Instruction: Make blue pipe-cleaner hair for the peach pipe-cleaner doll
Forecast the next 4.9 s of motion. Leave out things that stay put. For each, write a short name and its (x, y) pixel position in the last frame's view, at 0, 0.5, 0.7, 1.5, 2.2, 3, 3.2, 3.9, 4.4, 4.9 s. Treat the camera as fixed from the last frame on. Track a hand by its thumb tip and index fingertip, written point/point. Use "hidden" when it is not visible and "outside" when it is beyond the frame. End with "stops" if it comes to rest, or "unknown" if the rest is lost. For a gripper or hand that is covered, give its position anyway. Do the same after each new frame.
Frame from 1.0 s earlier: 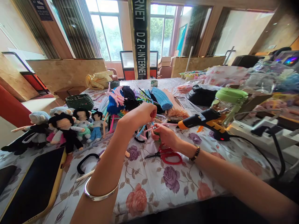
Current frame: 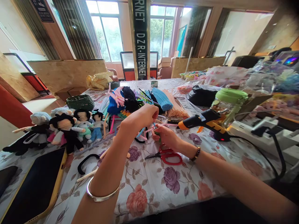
green lighter: (156, 132) (157, 132) (156, 132) (160, 133) (163, 134) (167, 136) stops
short blue pipe-cleaner piece: (154, 124) (153, 123) (154, 123) (153, 116) (151, 114) (161, 122) (160, 122) (160, 123) (160, 122) (158, 121)
left hand: (152, 121)/(153, 121) (149, 120)/(152, 121) (151, 120)/(153, 121) (148, 115)/(151, 116) (145, 114)/(149, 115) (155, 120)/(161, 121) (156, 120)/(161, 121) (159, 119)/(159, 121) (158, 121)/(157, 124) (150, 119)/(151, 122)
right hand: (156, 130)/(155, 129) (156, 130)/(155, 129) (155, 130)/(155, 129) (158, 126)/(157, 128) (158, 134)/(159, 129) (160, 124)/(157, 126) (160, 125)/(158, 126) (161, 125)/(159, 124) (161, 125)/(157, 125) (158, 128)/(158, 133)

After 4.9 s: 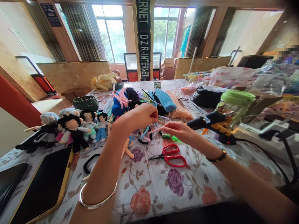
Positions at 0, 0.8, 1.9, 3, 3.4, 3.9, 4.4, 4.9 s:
red-handled scissors: (171, 157) (167, 144) (169, 130) (171, 131) (170, 131) (166, 131) stops
short blue pipe-cleaner piece: (162, 122) hidden (155, 106) (154, 108) (154, 108) (153, 111) stops
left hand: (154, 120)/(154, 123) (144, 111)/(143, 113) (151, 108)/(152, 108) (151, 107)/(153, 109) (152, 107)/(153, 108) (153, 107)/(150, 111) (152, 112)/(149, 115) (150, 110)/(149, 112)
right hand: (162, 130)/(162, 134) (166, 146)/(173, 150) (165, 123)/(169, 137) (166, 124)/(170, 139) (163, 126)/(173, 139) (160, 131)/(166, 133) stops

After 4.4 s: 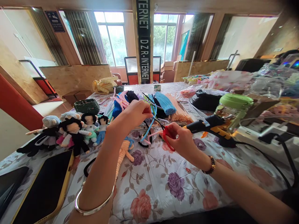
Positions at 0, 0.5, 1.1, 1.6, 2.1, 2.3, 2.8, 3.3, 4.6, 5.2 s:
short blue pipe-cleaner piece: (153, 115) (153, 114) (159, 113) stops
left hand: (152, 116)/(149, 118) (150, 113)/(149, 116) (156, 110)/(156, 110) (157, 111)/(157, 111) (157, 112)/(157, 112) (157, 113)/(157, 112) (158, 113)/(157, 112) (157, 114)/(157, 112) stops

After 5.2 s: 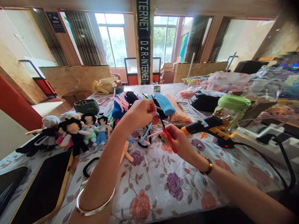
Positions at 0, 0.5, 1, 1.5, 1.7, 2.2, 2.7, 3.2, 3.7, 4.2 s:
left hand: (155, 115)/(154, 114) (155, 115)/(154, 114) (155, 114)/(154, 112) (155, 115)/(154, 113) (155, 116)/(155, 114) (156, 117)/(155, 114) (156, 113)/(155, 112) (160, 113)/(160, 112) stops

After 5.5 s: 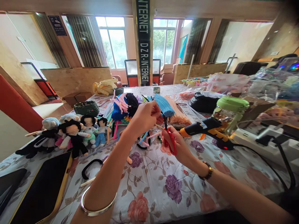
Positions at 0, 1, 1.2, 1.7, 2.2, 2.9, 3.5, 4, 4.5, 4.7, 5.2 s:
red-handled scissors: (169, 136) (168, 135) (169, 135) (169, 135) (169, 135) (176, 129) (176, 128) stops
short blue pipe-cleaner piece: (162, 115) (161, 114) (161, 114) (161, 113) (161, 113) (162, 119) (165, 125) stops
left hand: (159, 116)/(160, 114) (159, 116)/(160, 115) (160, 116)/(160, 115) (159, 116)/(159, 115) (159, 118)/(160, 115) (159, 119)/(159, 120) (164, 124)/(165, 125) stops
right hand: (162, 130)/(166, 137) (161, 130)/(167, 137) (162, 130)/(167, 137) (161, 130)/(167, 137) (161, 130)/(166, 137) (168, 125)/(172, 128) (167, 127)/(170, 126) (167, 129)/(175, 126) stops

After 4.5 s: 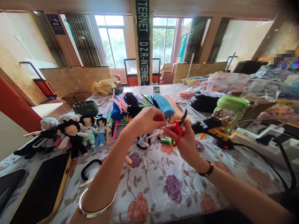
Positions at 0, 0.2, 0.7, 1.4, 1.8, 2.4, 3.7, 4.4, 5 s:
red-handled scissors: (178, 129) (178, 129) (179, 129) (177, 130) (176, 129) (175, 129) (169, 136) stops
short blue pipe-cleaner piece: (166, 125) (164, 124) (166, 125) (166, 125) (165, 126) (164, 126) (159, 131) (157, 134) (157, 135)
left hand: (166, 124)/(165, 127) (164, 122)/(164, 125) (166, 123)/(165, 126) (167, 122)/(164, 127) (166, 122)/(159, 129) (164, 125)/(164, 128) (162, 129)/(159, 139) stops
right hand: (165, 130)/(175, 127) (165, 130)/(174, 126) (167, 129)/(176, 126) (164, 132)/(175, 127) (163, 132)/(175, 128) (163, 132)/(174, 128) (163, 137)/(170, 133) (160, 137)/(169, 132) (160, 138)/(169, 133)

